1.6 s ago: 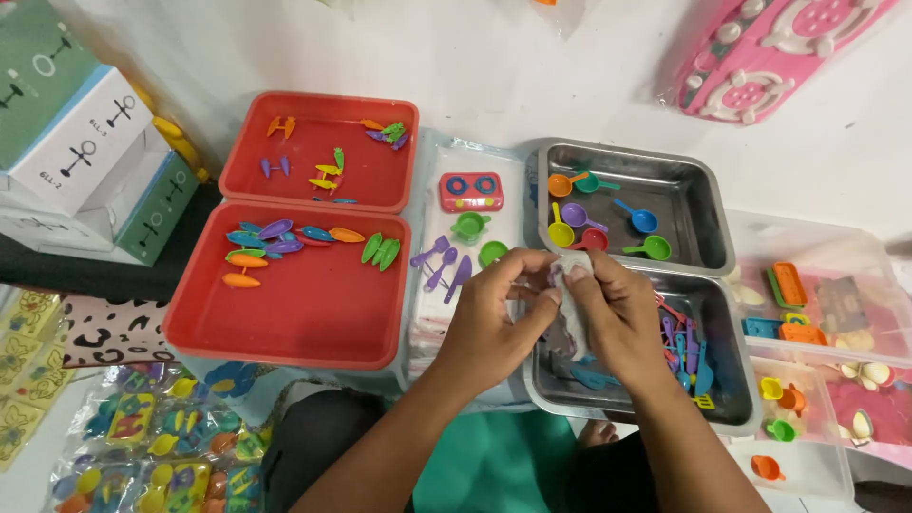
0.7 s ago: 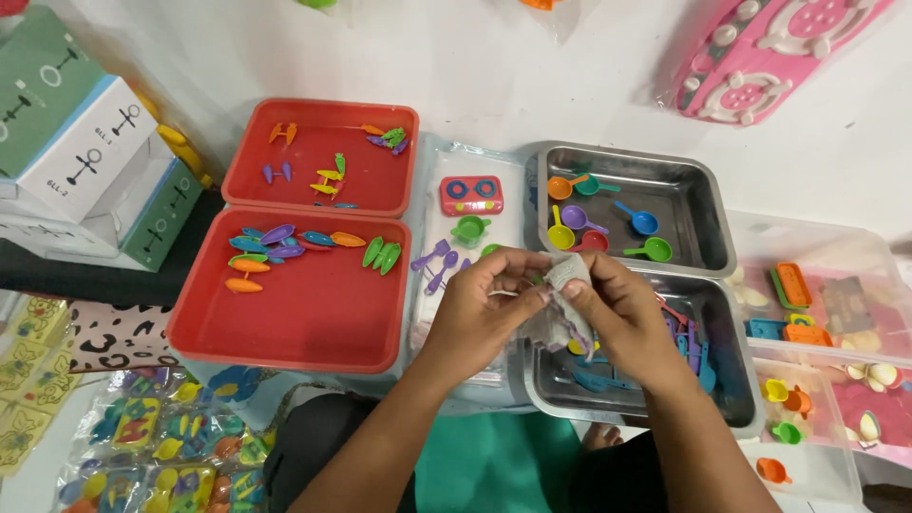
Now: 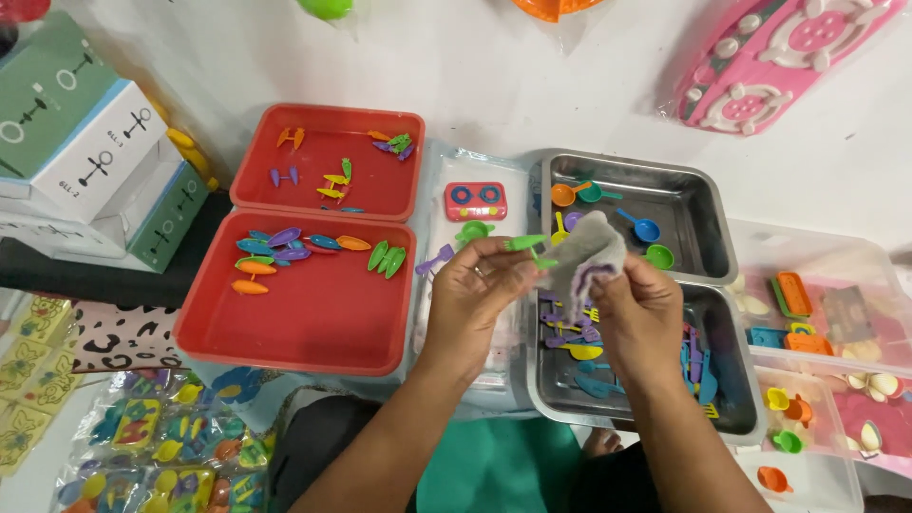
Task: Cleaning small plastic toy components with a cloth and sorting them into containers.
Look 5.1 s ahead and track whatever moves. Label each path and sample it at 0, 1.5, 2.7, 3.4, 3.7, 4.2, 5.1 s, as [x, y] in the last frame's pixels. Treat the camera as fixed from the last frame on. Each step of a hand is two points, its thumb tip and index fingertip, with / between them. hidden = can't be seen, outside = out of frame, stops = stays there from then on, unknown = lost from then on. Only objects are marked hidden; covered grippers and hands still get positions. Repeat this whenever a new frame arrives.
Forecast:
grey cloth with purple edge: [587, 259] [589, 303] [585, 303] [621, 259] [635, 257] [616, 258] [607, 255]
green toy vegetable pair: [533, 251] [572, 288] [565, 270] [515, 261] [496, 257] [467, 252] [467, 252]
purple toy vegetable pair: [289, 245] [289, 245] [289, 245] [289, 245] [289, 245] [289, 245] [270, 239]
left hand: [530, 268]/[518, 244] [536, 294]/[551, 250] [572, 286]/[565, 262] [498, 256]/[499, 239] [520, 244]/[515, 217] unknown
right hand: [605, 269]/[594, 262] [588, 283]/[593, 290] [572, 285]/[583, 284] [683, 224]/[651, 232] [658, 241]/[653, 239] [653, 246]/[637, 237] [642, 239]/[631, 234]

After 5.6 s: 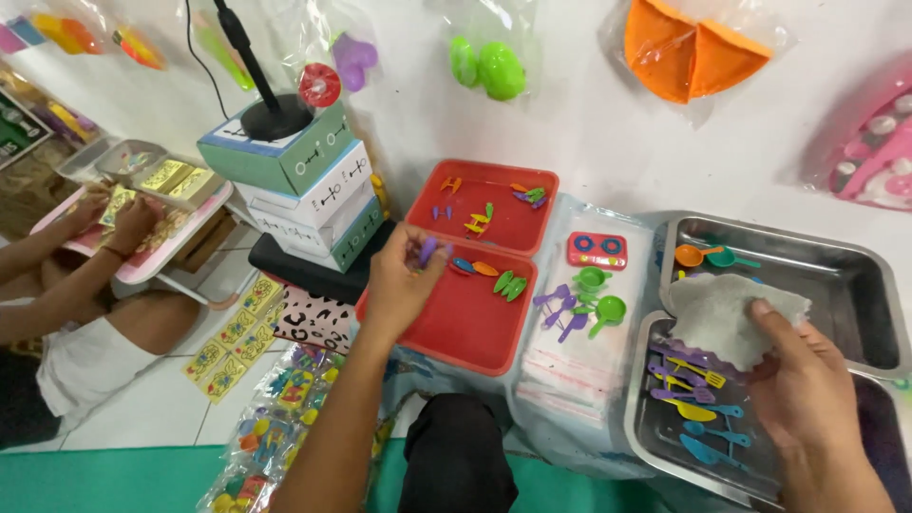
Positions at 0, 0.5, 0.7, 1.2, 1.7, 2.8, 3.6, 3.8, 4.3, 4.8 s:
grey cloth with purple edge: [727, 319] [748, 282] [741, 285] [673, 322] [660, 350] [665, 342] [666, 324] [667, 325] [680, 319] [675, 325]
purple toy vegetable pair: [426, 252] [703, 305] [680, 314] [657, 321] hidden hidden [674, 311] [675, 312] hidden hidden
left hand: [449, 259]/[439, 249] [716, 317]/[702, 278] [708, 332]/[692, 293] [667, 331]/[662, 299] [664, 345]/[672, 310] [658, 345]/[677, 319] [667, 331]/[657, 308] [672, 332]/[660, 312] [685, 348]/[674, 303] [678, 355]/[679, 302]
right hand: [766, 316]/[753, 310] [798, 316]/[746, 301] [718, 346]/[718, 316] [695, 348]/[699, 324] [693, 349]/[688, 353] [684, 336]/[684, 355] [676, 339]/[678, 311] [685, 335]/[674, 323] [694, 332]/[684, 337] [680, 338]/[683, 340]

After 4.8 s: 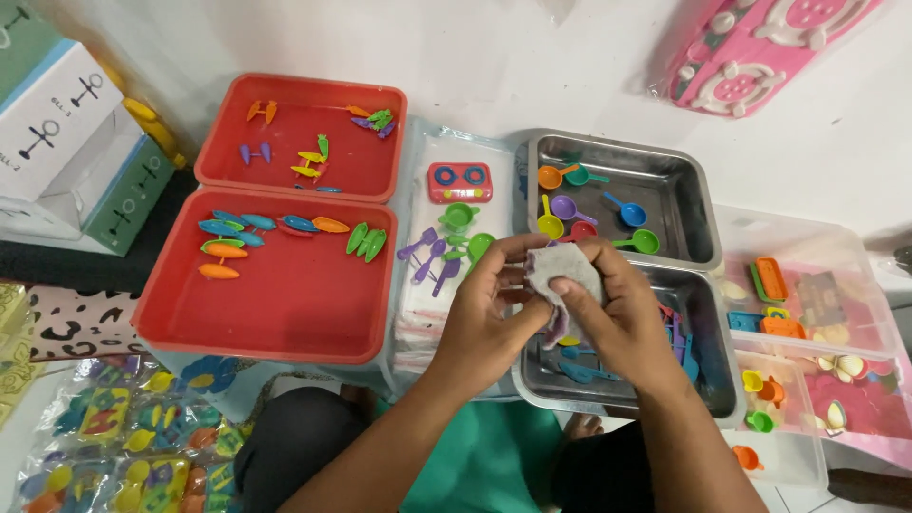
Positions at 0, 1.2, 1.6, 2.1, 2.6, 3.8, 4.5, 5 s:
grey cloth with purple edge: [561, 281] [596, 255] [632, 254] [565, 289] [558, 136] [535, 142] stops
purple toy vegetable pair: hidden [516, 251] [481, 258] [446, 265] hidden hidden hidden hidden
clear plastic bag: hidden hidden hidden hidden hidden [448, 298] [451, 264] [366, 224]
left hand: [556, 303]/[549, 242] [530, 271]/[518, 231] [463, 258]/[472, 217] [540, 326]/[538, 280] [451, 308]/[444, 262] [418, 261]/[428, 234] [430, 255]/[437, 245] [310, 168]/[313, 161]
right hand: [556, 283]/[557, 283] [631, 233]/[597, 241] [648, 231]/[638, 218] [581, 300]/[575, 282] [583, 122]/[591, 109] [460, 301]/[457, 290] [482, 230]/[474, 226] [545, 217]/[493, 212]

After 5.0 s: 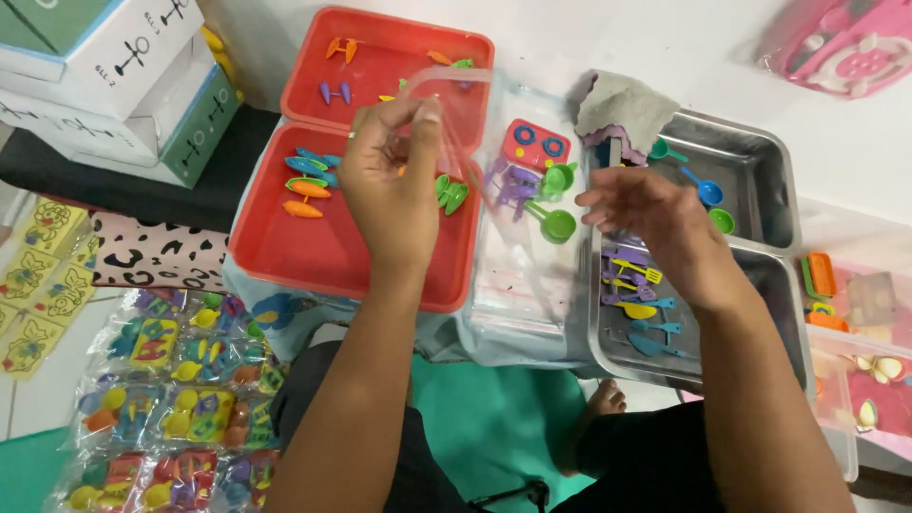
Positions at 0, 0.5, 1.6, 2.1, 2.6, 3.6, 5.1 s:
clear plastic bag: [482, 185] [567, 222] [559, 254] [579, 238] [537, 239] [564, 207] [595, 284]
red toy stove: [536, 145] [536, 145] [536, 145] [536, 145] [536, 145] [636, 65] [659, 222]
left hand: [434, 119]/[434, 111] [566, 192]/[566, 161] [549, 181]/[575, 150] [584, 253]/[597, 243] [531, 180]/[543, 163] [545, 227]/[555, 205] [613, 278]/[613, 261]
right hand: [674, 195]/[596, 183] [589, 299]/[621, 198] [582, 312]/[575, 292] [630, 250]/[620, 218] [549, 347]/[529, 288] [652, 79]/[654, 66] [660, 252]/[688, 193]

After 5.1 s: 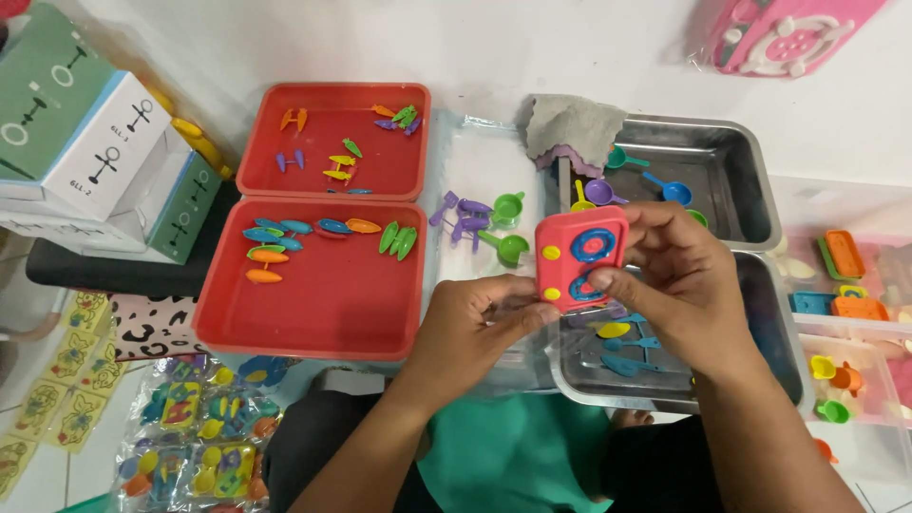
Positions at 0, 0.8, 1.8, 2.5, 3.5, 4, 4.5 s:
clear plastic bag: [534, 325] [519, 325] [521, 323] [539, 320] [516, 295] [531, 281] [512, 283]
red toy stove: [581, 258] [553, 278] [524, 308] [528, 335] [510, 319] [517, 298] [484, 341]
left hand: [548, 318]/[552, 298] [540, 310]/[546, 297] [527, 300]/[539, 271] [541, 309]/[552, 274] [501, 272]/[510, 264] [517, 287]/[522, 259] [506, 275]/[513, 261]
right hand: [599, 283]/[615, 221] [586, 294]/[595, 235] [557, 320]/[572, 243] [535, 339]/[565, 249] [549, 291]/[548, 282] [562, 289]/[560, 268] [550, 308]/[548, 276]

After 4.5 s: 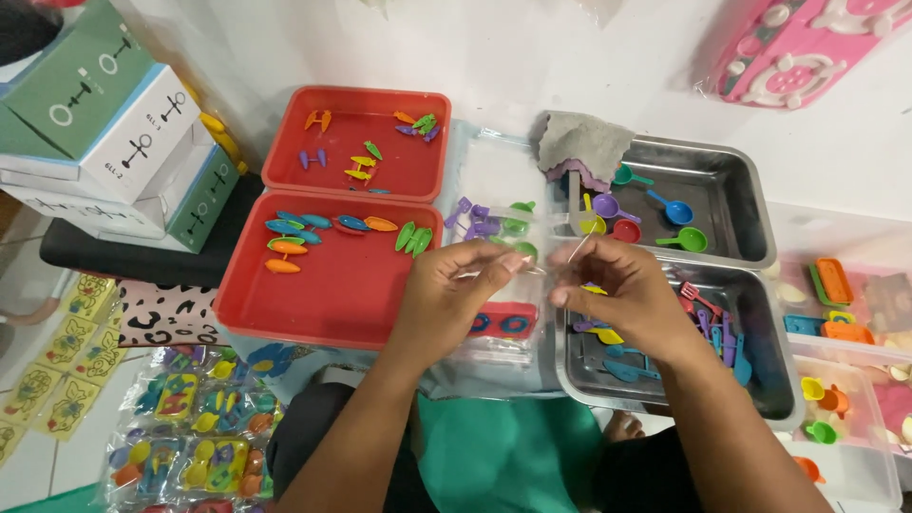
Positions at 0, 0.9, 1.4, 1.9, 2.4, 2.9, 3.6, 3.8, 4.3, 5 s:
clear plastic bag: [520, 278] [589, 206] [564, 194] [490, 253] [470, 286] [457, 290] [463, 295] [472, 298] [512, 298] [534, 311]
red toy stove: [499, 321] [531, 299] [517, 284] [496, 360] [469, 373] [456, 378] [457, 378] [462, 379] [480, 378] [492, 377]
purple toy cutlery set: [470, 219] [470, 219] [470, 219] [470, 219] [470, 219] [510, 224] [577, 231] [538, 288] [596, 289] [620, 260]
left hand: [517, 268]/[523, 256] [538, 291]/[550, 272] [526, 279]/[541, 264] [494, 249]/[506, 223] [452, 230]/[468, 214] [451, 233]/[461, 219] [452, 230]/[460, 213] [473, 243]/[484, 229] [502, 265]/[515, 243] [552, 310]/[566, 293]
right hand: [553, 304]/[552, 274] [567, 284]/[580, 259] [548, 305]/[543, 265] [528, 351]/[522, 334] [537, 261]/[528, 233] [485, 219]/[492, 219] [618, 235]/[651, 205] [576, 315]/[582, 297] [617, 317]/[611, 294] [649, 273]/[671, 252]

